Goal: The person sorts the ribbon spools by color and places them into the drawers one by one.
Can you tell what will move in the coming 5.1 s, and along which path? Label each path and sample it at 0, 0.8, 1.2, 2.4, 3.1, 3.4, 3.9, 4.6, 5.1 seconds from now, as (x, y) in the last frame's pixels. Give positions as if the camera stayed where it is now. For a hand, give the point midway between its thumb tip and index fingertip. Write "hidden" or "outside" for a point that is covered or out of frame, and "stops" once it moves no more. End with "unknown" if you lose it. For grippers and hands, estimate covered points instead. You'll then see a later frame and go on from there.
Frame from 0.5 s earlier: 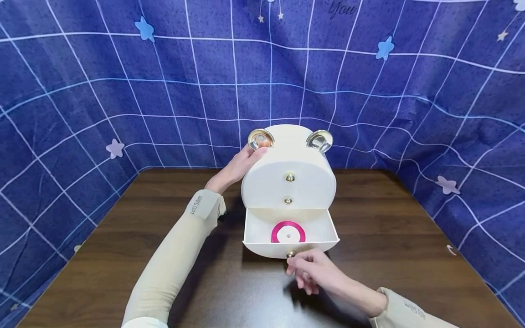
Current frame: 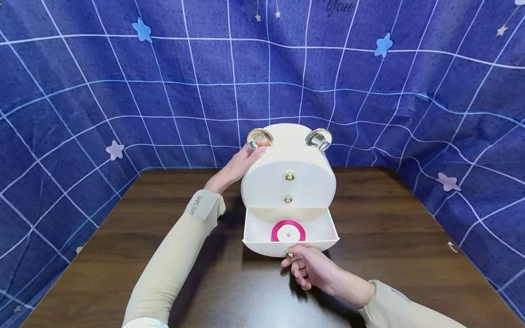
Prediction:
white curved drawer with gold knob: (290, 238) (290, 235) (290, 235) (289, 224) (288, 218) stops
right hand: (279, 259) (280, 255) (279, 253) (278, 236) (277, 229) (277, 228) (277, 227) stops

